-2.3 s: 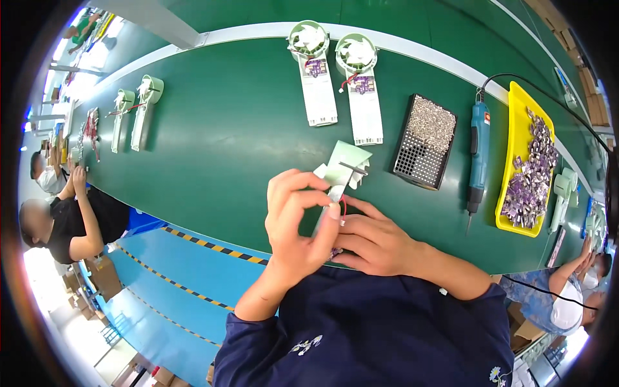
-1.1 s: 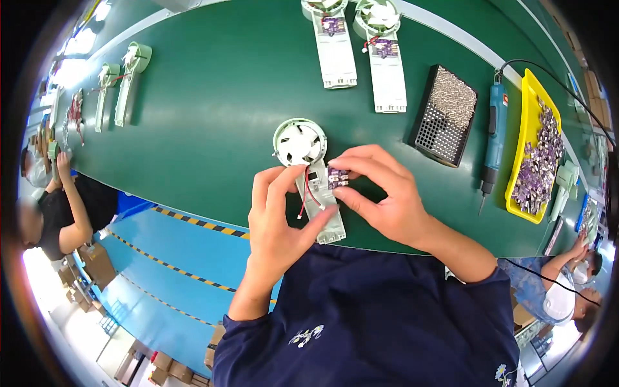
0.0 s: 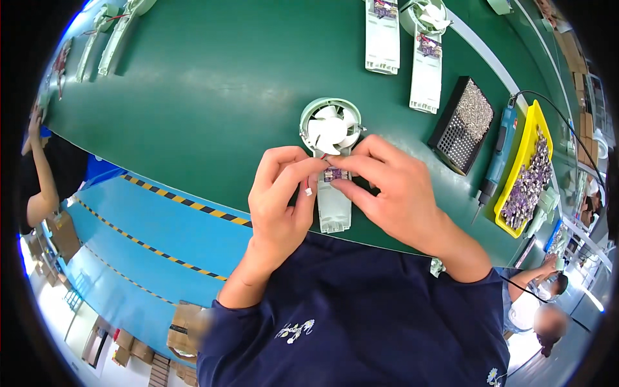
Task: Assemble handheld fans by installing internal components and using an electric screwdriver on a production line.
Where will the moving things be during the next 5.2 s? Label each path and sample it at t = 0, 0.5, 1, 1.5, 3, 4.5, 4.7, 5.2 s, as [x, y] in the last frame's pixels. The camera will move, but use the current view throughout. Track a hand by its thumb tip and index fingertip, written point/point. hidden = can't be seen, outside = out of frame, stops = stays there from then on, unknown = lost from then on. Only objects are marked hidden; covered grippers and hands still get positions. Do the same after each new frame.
pale green handheld fan housing: [332, 163] [340, 164] [351, 162] [347, 161] [347, 158] [312, 179] [315, 181] [350, 170]
teal electric screwdriver: [501, 151] [501, 151] [501, 151] [557, 167] [554, 157] [426, 299] [535, 154] [497, 162]
small purple circuit board: [336, 174] [338, 170] [344, 168] [337, 168] [339, 165] [320, 179] [322, 181] [352, 170]
left hand: [312, 172]/[315, 162] [320, 177]/[320, 169] [320, 177]/[320, 170] [313, 180]/[311, 171] [313, 175]/[311, 166] [337, 173]/[336, 168] [334, 171]/[331, 165] [337, 169]/[334, 159]
right hand: [343, 184]/[337, 160] [342, 185]/[334, 160] [514, 157]/[522, 153] [560, 181]/[549, 149] [551, 222]/[556, 118] [447, 340]/[419, 259] [576, 194]/[542, 112] [496, 173]/[512, 166]

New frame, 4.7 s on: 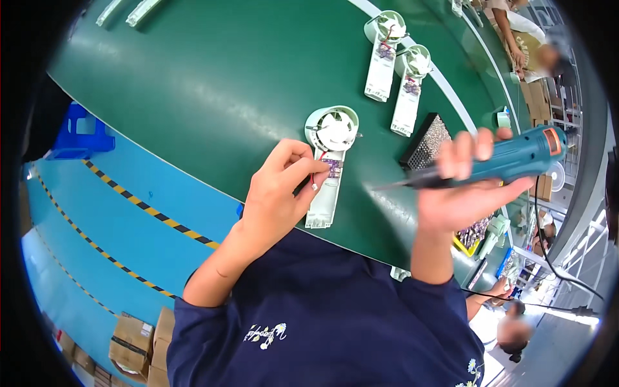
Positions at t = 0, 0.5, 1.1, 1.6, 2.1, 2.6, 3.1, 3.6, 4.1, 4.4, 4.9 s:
pale green handheld fan housing: [329, 164] [351, 161] [370, 161] [384, 144] [362, 61] [375, 34] [485, 21] [463, 15] [480, 6] stops
teal electric screwdriver: [493, 161] [456, 187] [456, 181] stops
small purple circuit board: [332, 168] [352, 165] [368, 167] [384, 149] [360, 64] [379, 49] [439, 21] [464, 13] [477, 10] stops
left hand: [323, 175]/[323, 168] [326, 173]/[326, 164] [335, 181]/[338, 167] [346, 161]/[347, 150] [316, 53]/[315, 48] [332, 76]/[329, 70] outside [309, 15]/[308, 27] [332, 1]/[329, 11] [344, 6]/[337, 14] [342, 9]/[338, 15]
right hand: [528, 189]/[499, 132] [454, 196]/[469, 190] [348, 200]/[338, 178] [355, 179]/[347, 160] [339, 84]/[326, 74] [342, 63]/[337, 63] [476, 18]/[473, 29] [456, 11]/[459, 27] [465, 29]/[463, 27] [434, 94]/[433, 92] [397, 93]/[412, 97]

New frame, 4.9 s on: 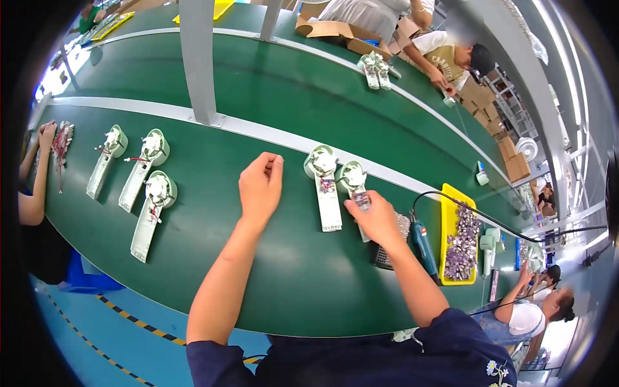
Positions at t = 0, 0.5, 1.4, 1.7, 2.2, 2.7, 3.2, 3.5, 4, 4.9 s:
pale green handheld fan housing: [359, 197] [403, 92] [393, 83] [402, 88] stops
pale green handheld fan housing: [326, 186] [326, 186] [326, 186] [326, 186] [334, 180] [357, 65] stops
pale green handheld fan housing: [152, 213] [152, 213] [152, 213] [152, 213] [152, 213] [152, 213] [152, 213] [152, 213] [139, 203] [324, 262]
left hand: [280, 158]/[279, 162] [273, 167]/[273, 170] [270, 163]/[270, 168] [285, 163]/[285, 167] [285, 162]/[284, 167] [283, 170]/[282, 173] [292, 163]/[291, 166] [208, 185]/[203, 169] [149, 210]/[150, 203] [309, 262]/[309, 259]
right hand: [348, 203]/[362, 196] [391, 93]/[395, 99] [388, 92]/[394, 93] [360, 177]/[348, 186] [325, 181]/[329, 193] [348, 64]/[349, 73] [355, 72]/[356, 82] [338, 196]/[329, 184] [432, 259]/[426, 257] [474, 222]/[473, 217]

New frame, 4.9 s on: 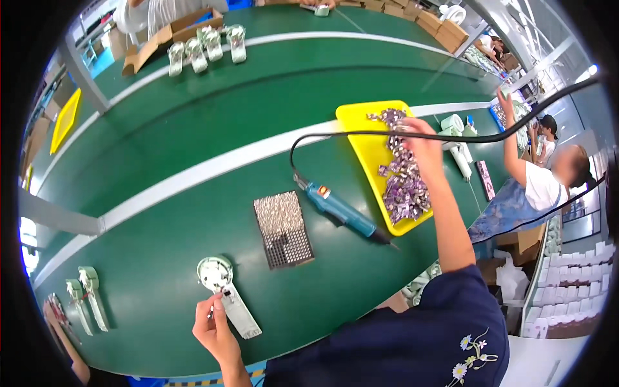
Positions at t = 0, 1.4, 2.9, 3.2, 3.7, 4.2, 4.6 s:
pale green handheld fan housing: [227, 295] [238, 290] [234, 291] [235, 291] [235, 293] [239, 288] [240, 288]
teal electric screwdriver: [343, 212] [343, 212] [397, 191] [329, 215] [332, 219] [264, 237] [256, 240]
left hand: [216, 301]/[220, 295] [231, 296]/[226, 294] [237, 303]/[232, 300] [237, 302]/[231, 298] [240, 302]/[232, 299] [252, 299]/[237, 294] [246, 297]/[239, 294]
right hand: [407, 131]/[402, 125] [257, 296]/[239, 286] [443, 190]/[385, 148] [390, 254]/[305, 170] [416, 234]/[311, 168] [322, 213]/[231, 190] [315, 222]/[223, 194]

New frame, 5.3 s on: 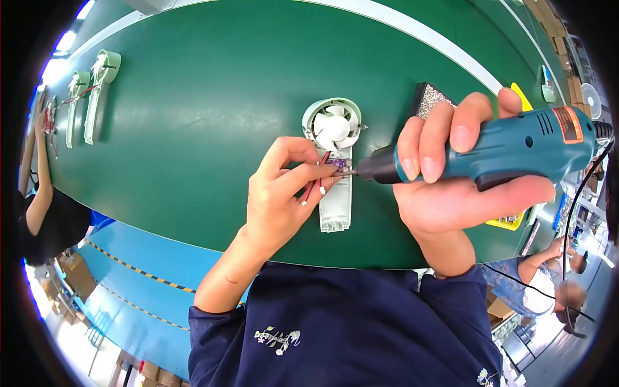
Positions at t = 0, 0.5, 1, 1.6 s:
teal electric screwdriver: [484, 150] [492, 205] [484, 247] [485, 255]
right hand: [551, 217]/[508, 77] [491, 318]/[533, 168] [463, 345]/[536, 223] [459, 356]/[532, 240]

